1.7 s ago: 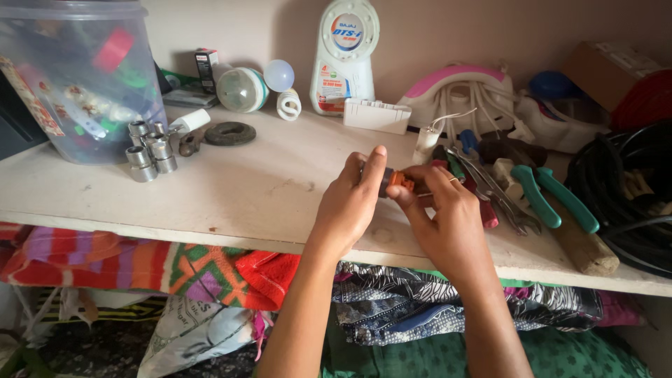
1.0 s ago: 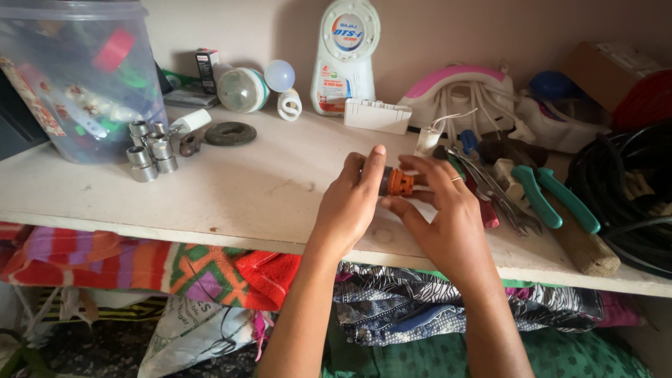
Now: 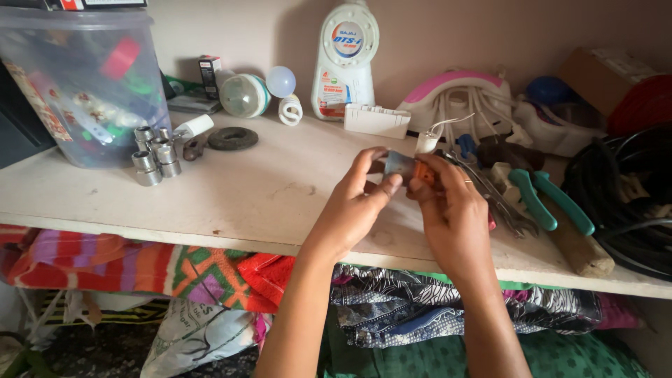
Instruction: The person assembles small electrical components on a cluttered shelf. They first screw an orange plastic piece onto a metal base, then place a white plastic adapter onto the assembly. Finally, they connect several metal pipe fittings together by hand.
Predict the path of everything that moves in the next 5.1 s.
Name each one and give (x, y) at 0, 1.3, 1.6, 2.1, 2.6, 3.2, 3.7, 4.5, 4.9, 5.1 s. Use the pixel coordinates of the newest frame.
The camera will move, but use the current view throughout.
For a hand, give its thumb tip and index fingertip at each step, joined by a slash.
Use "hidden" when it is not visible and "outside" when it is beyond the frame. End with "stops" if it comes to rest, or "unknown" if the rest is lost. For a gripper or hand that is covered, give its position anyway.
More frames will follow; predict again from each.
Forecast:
orange and grey plastic bulb holder: (408, 168) (398, 179) (395, 181) stops
left hand: (400, 177)/(390, 152) (385, 170)/(386, 169) (383, 167)/(389, 167) (378, 166)/(387, 172) (378, 165)/(385, 172) stops
right hand: (415, 183)/(423, 157) (405, 196)/(408, 160) (407, 189)/(409, 169) (398, 198)/(409, 173) (396, 196)/(407, 168) (397, 196)/(410, 167) (398, 196)/(410, 169) (394, 203)/(403, 163) (394, 203)/(409, 161) (395, 201)/(406, 167)

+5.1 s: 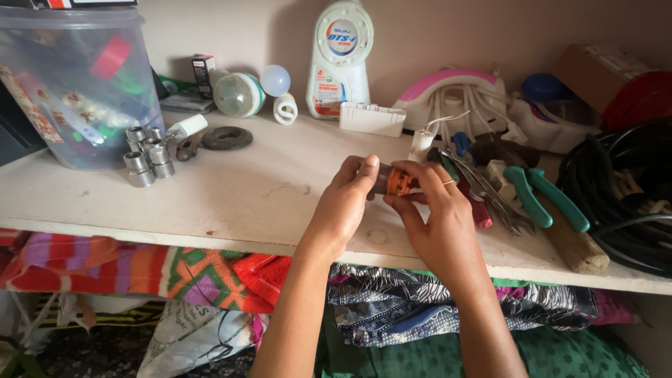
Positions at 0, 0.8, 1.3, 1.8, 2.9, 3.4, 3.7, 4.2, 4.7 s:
right hand: (388, 198)/(399, 164) (385, 201)/(400, 160) (389, 199)/(401, 161) (390, 198)/(400, 160) (404, 191)/(403, 164) (408, 184)/(410, 182) (411, 183)/(414, 163) (401, 193)/(402, 166) (401, 186)/(406, 176)

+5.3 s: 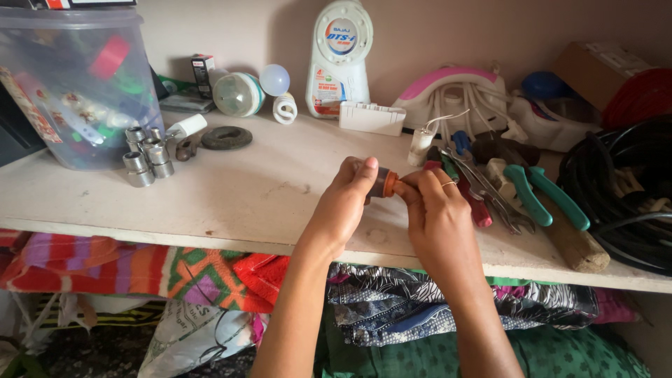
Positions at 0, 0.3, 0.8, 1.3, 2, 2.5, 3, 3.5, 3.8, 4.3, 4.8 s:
right hand: (403, 186)/(406, 183) (404, 189)/(404, 187) (405, 190)/(403, 188) (406, 185)/(407, 166) (399, 194)/(402, 184) (399, 194)/(407, 186) (402, 189)/(404, 175) (401, 191)/(402, 175) (399, 195)/(403, 188) (400, 195)/(401, 193) (396, 193)/(399, 182)

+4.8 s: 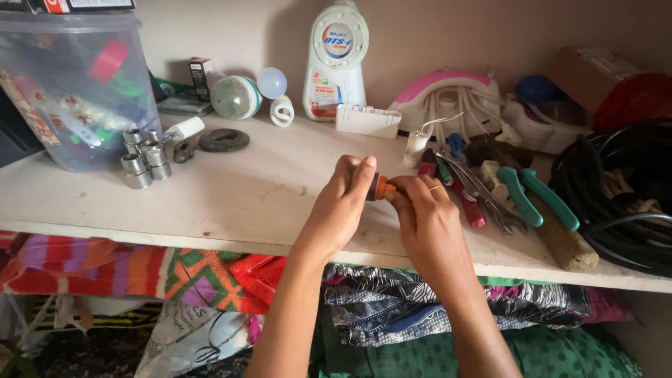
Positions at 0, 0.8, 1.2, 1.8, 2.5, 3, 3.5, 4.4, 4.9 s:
orange and grey plastic bulb holder: (378, 187) (381, 189) (382, 186) (410, 112) (383, 141) stops
left hand: (367, 163)/(370, 177) (376, 162)/(377, 175) (366, 152)/(370, 176) (374, 164)/(367, 173) (378, 169)/(364, 178) stops
right hand: (391, 193)/(394, 182) (392, 195)/(396, 189) (406, 192)/(407, 176) (445, 110)/(448, 99) (396, 126)/(393, 120) (403, 130)/(396, 125) (409, 142)/(407, 124) (402, 134)/(395, 114) (398, 141)/(386, 129)

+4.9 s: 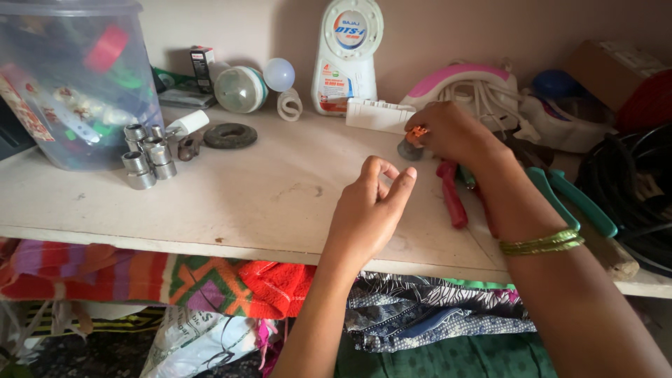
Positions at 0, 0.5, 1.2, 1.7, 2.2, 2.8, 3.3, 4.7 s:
orange and grey plastic bulb holder: (413, 144) (424, 150) (429, 151) stops
left hand: (413, 173)/(393, 180) (411, 173)/(393, 183) (412, 173)/(394, 183) (411, 174)/(392, 186) (407, 174)/(394, 184) (384, 176)/(378, 170) (395, 169)/(386, 167) (258, 139)/(223, 107)
right hand: (419, 141)/(407, 128) (424, 146)/(423, 141) (426, 154)/(423, 140) (430, 152)/(423, 142) (427, 129)/(421, 116) (398, 206)/(387, 171) (391, 213)/(381, 183) (366, 209)/(366, 185)

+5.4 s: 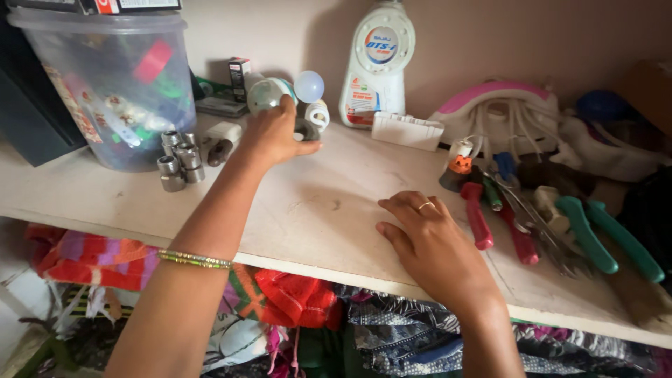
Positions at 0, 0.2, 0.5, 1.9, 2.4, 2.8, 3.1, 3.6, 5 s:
orange and grey plastic bulb holder: (457, 172) (457, 172) (457, 172) (457, 172) (457, 172) (457, 172) (457, 172) (457, 172) (436, 128)
dark round metal ring: (300, 131) (347, 136) (389, 136) (440, 153) (421, 155) (417, 157) (424, 161) stops
left hand: (320, 149)/(287, 104) (359, 118)/(344, 115) (382, 95)/(408, 129) (446, 119)/(454, 141) (433, 178)/(421, 138) (427, 177)/(417, 140) (429, 177)/(430, 142) (432, 181)/(428, 151) (447, 144)/(437, 124)
right hand: (384, 229)/(385, 206) (386, 229)/(387, 206) (389, 232)/(391, 208) (405, 213)/(441, 165) (402, 225)/(404, 204) (404, 223)/(410, 215) (408, 222)/(414, 219) (407, 222)/(413, 217) (406, 224)/(407, 209)

